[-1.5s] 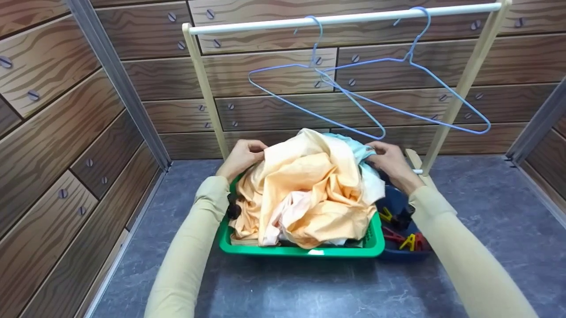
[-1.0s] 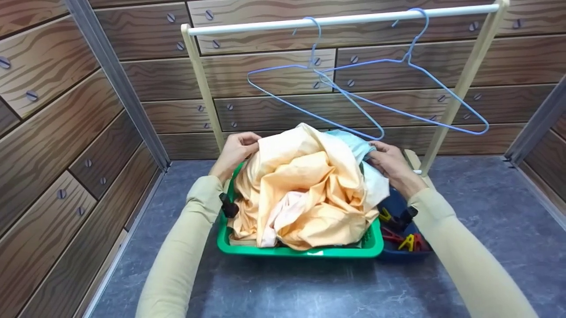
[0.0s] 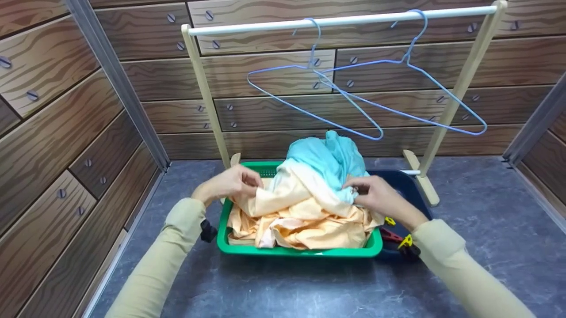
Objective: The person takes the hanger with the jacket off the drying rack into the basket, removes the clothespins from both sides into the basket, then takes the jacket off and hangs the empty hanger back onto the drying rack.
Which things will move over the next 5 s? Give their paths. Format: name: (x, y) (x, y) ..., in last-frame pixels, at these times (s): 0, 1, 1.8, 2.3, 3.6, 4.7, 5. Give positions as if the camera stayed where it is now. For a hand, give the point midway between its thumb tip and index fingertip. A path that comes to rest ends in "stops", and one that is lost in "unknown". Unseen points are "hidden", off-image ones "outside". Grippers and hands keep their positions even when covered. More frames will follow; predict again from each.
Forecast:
peach and turquoise jacket: (309, 194) (310, 197) (317, 198) (315, 199) (304, 206) stops
left hand: (270, 195) (283, 160) (301, 166) (296, 167) (263, 200) stops
right hand: (354, 198) (370, 172) (362, 177) (365, 174) (350, 202) (341, 160) (333, 165)

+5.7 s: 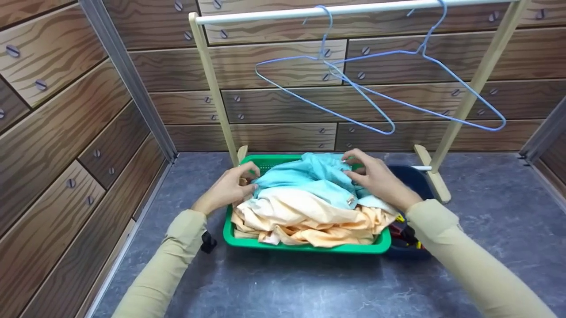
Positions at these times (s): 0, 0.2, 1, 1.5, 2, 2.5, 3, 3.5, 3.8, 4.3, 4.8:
left hand: (270, 187) (270, 187) (250, 210) (258, 202) (249, 178) (248, 177) (248, 184) (242, 183) (245, 181) (244, 180) (245, 185)
right hand: (348, 171) (352, 176) (387, 203) (367, 193) (367, 162) (335, 162) (338, 158) (346, 172) (351, 188) (355, 181) (371, 187)

